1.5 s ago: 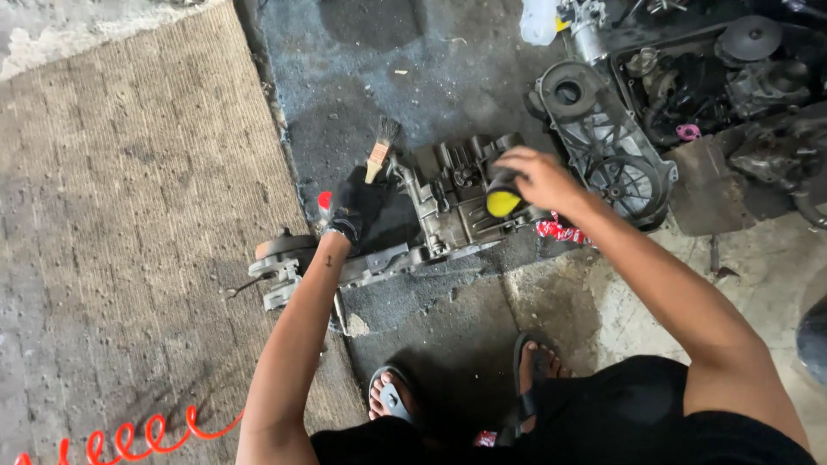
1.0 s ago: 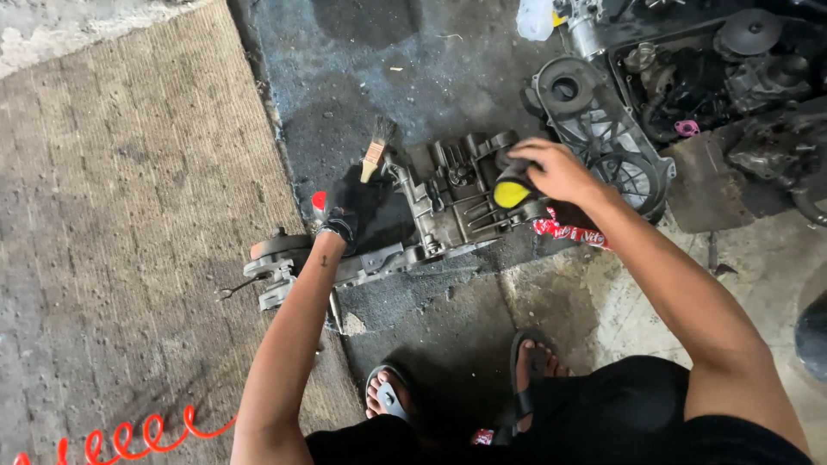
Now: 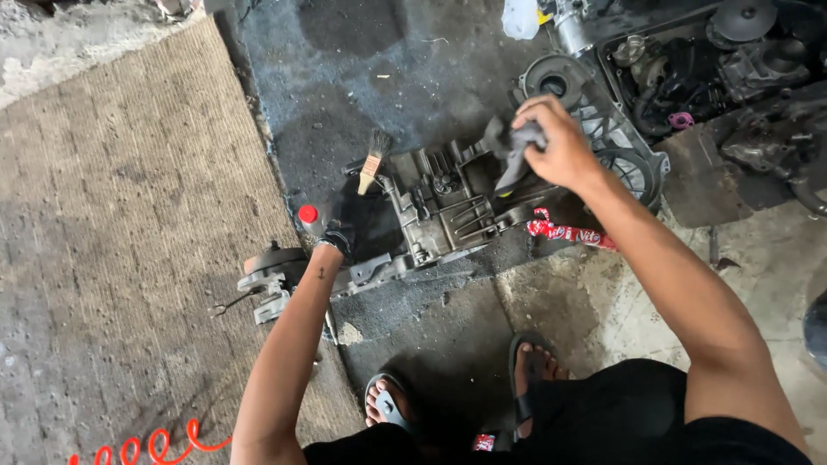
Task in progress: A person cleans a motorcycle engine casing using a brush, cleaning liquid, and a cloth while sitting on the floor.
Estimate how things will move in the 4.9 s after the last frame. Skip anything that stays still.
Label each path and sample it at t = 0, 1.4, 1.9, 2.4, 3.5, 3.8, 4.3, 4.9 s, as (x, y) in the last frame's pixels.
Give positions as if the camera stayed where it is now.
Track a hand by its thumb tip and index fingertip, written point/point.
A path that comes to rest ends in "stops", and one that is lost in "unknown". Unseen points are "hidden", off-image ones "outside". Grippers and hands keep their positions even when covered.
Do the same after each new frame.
paintbrush with red-tipped wooden handle: (370, 169) (385, 166) (384, 166) (385, 163) (375, 163) (386, 166) (393, 171) (402, 175)
gray and yellow cloth: (516, 155) (473, 180) (479, 168) (474, 181) (508, 164) (505, 170) (515, 163) (520, 178)
left hand: (386, 192)/(376, 177) (392, 188)/(376, 185) (394, 192)/(377, 185) (392, 182)/(375, 176) (377, 182)/(372, 176) (395, 184)/(381, 178) (403, 191)/(388, 185) (411, 192)/(396, 187)
right hand: (526, 146)/(514, 128) (476, 189)/(464, 187) (478, 181)/(470, 182) (477, 192)/(470, 194) (501, 138)/(498, 136) (508, 146)/(496, 138) (518, 141)/(513, 134) (519, 150)/(515, 144)

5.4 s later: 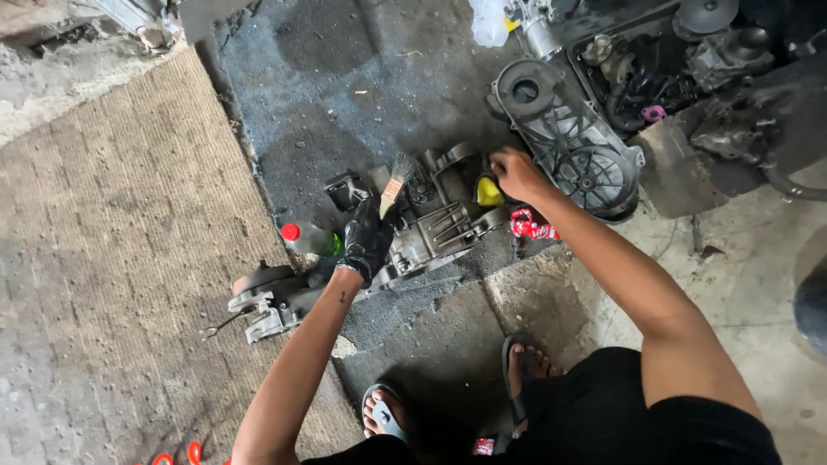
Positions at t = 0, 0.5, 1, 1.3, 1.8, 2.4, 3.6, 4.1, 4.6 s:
gray and yellow cloth: (490, 185) (495, 176) (476, 192) (471, 186) (461, 192) (458, 176) (462, 185) (470, 193) (470, 193)
left hand: (396, 215)/(383, 202) (392, 217)/(380, 202) (395, 219)/(385, 204) (397, 214)/(386, 200) (394, 200)/(381, 200) (381, 203)/(371, 203) (394, 204)/(378, 197) (406, 213)/(393, 206) (402, 210)/(391, 206)
right hand: (492, 164)/(487, 161) (497, 147)/(490, 141) (445, 167)/(440, 166) (439, 167)/(440, 169) (436, 173)/(439, 176) (437, 151)/(430, 146) (423, 165)/(430, 161) (427, 178)/(435, 173) (426, 182)/(432, 176)

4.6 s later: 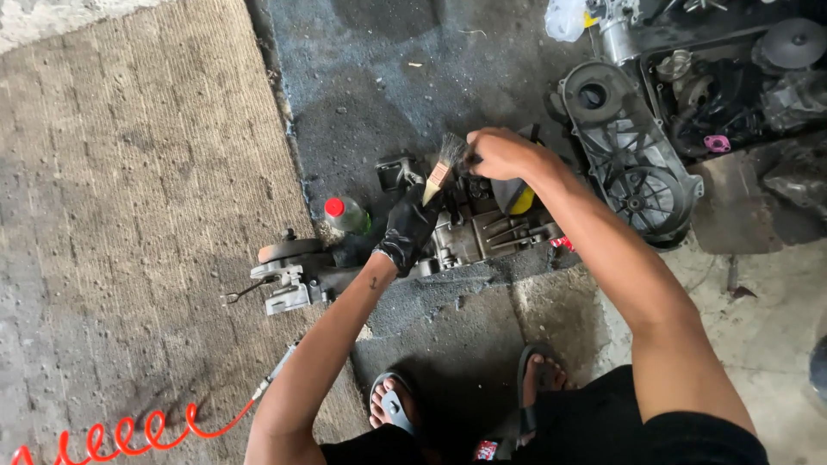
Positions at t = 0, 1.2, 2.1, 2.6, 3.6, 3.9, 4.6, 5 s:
gray and yellow cloth: (516, 191) (524, 195) (513, 186) (524, 190) (512, 191) (512, 170) (504, 168) (504, 150)
right hand: (471, 172)/(477, 167) (482, 167)/(485, 168) (481, 148)/(486, 151) (490, 149)/(495, 151) (472, 151)/(477, 146) (503, 123)/(504, 126) (492, 159)/(490, 158) (483, 146)/(484, 134)

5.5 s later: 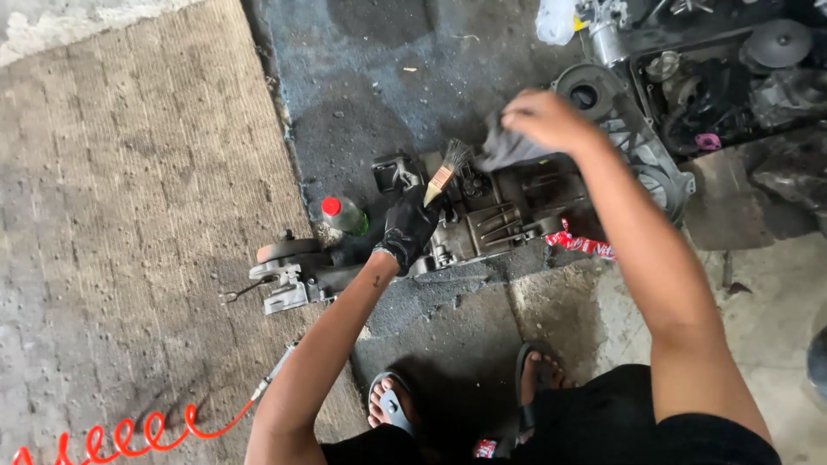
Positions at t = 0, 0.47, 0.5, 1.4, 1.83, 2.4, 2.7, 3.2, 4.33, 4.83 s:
paintbrush with red-tipped wooden handle: (439, 181) (442, 180) (441, 180) (437, 179) (439, 179) (438, 175) (439, 178) (428, 175) (423, 166) (428, 164)
gray and yellow cloth: (514, 146) (526, 156) (520, 159) (499, 180) (521, 202) (494, 215) (481, 221) (472, 227) (468, 224) (491, 227)
left hand: (438, 201)/(429, 192) (438, 202)/(433, 193) (440, 201)/(432, 192) (442, 199)/(428, 193) (441, 196)/(429, 191) (441, 194)/(428, 188) (447, 195)/(432, 187) (433, 192)/(418, 186) (440, 181)/(434, 179) (439, 183)/(429, 183)
right hand: (508, 124)/(503, 123) (515, 122)/(525, 111) (505, 128)/(514, 118) (491, 170)/(491, 165) (488, 216)/(484, 208) (473, 204)/(468, 197) (468, 192)/(469, 188) (457, 202)/(459, 200) (463, 211)/(459, 204) (491, 216)/(480, 204)

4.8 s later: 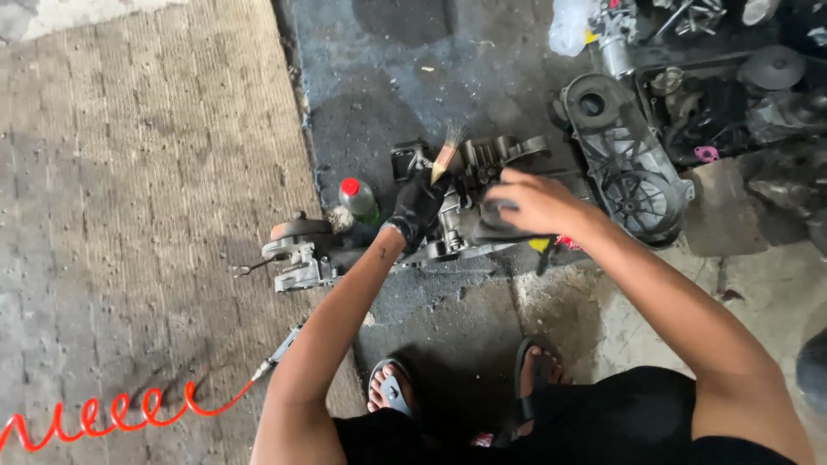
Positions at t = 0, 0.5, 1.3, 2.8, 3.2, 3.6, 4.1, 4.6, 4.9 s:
paintbrush with red-tipped wooden handle: (442, 160) (422, 163) (540, 148) (442, 200) (446, 166) (413, 140) (411, 133) (220, 88) (230, 103)
gray and yellow cloth: (501, 222) (504, 188) (513, 190) (431, 232) (422, 212) (411, 190) (425, 184) (394, 240) (393, 236)
left hand: (451, 179)/(441, 179) (434, 176)/(427, 165) (375, 172)/(342, 163) (378, 186)/(362, 180) (369, 155)/(361, 148) (438, 193)/(425, 172) (415, 163)/(417, 158) (241, 96)/(248, 89) (253, 116)/(260, 118)
right hand: (502, 210)/(492, 199) (503, 180)/(502, 159) (515, 166)/(515, 153) (446, 234)/(431, 217) (438, 206)/(425, 176) (420, 189)/(390, 124) (428, 184)/(423, 144) (389, 244)/(391, 229) (406, 246)/(394, 235)

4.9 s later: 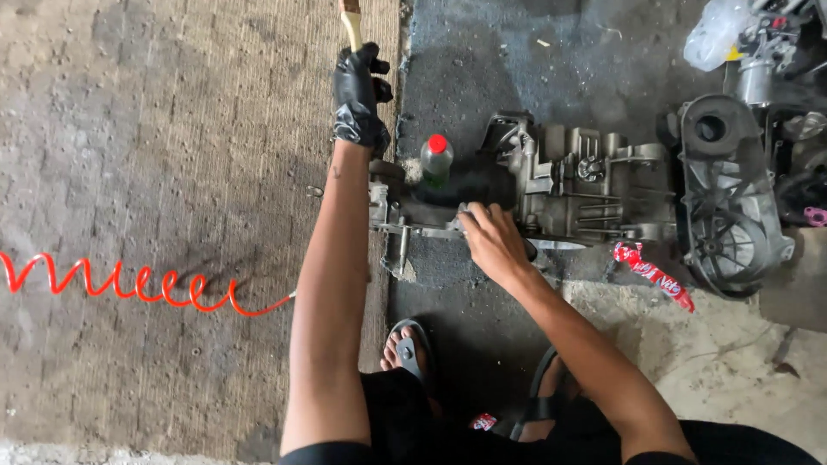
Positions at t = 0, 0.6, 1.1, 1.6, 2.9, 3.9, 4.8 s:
paintbrush with red-tipped wooden handle: (353, 26) (355, 38) (357, 51) (352, 61) (376, 54) (525, 114) (566, 170)
gray and yellow cloth: (470, 218) (492, 228) (502, 228) (426, 207) (480, 261) (489, 330) (489, 330)
plastic bottle with red cap: (435, 159) (435, 159) (435, 159) (435, 159) (435, 159) (435, 159) (454, 162)
left hand: (371, 47)/(375, 51) (367, 64)/(373, 63) (365, 73)/(370, 73) (367, 84)/(366, 88) (382, 85)/(385, 81) (505, 113)/(517, 123) (474, 157)/(442, 130)
right hand: (474, 230)/(466, 215) (492, 235)/(481, 220) (502, 227)/(495, 208) (429, 215)/(421, 203) (499, 245)/(489, 220) (537, 176)/(555, 120) (544, 175)/(542, 160)

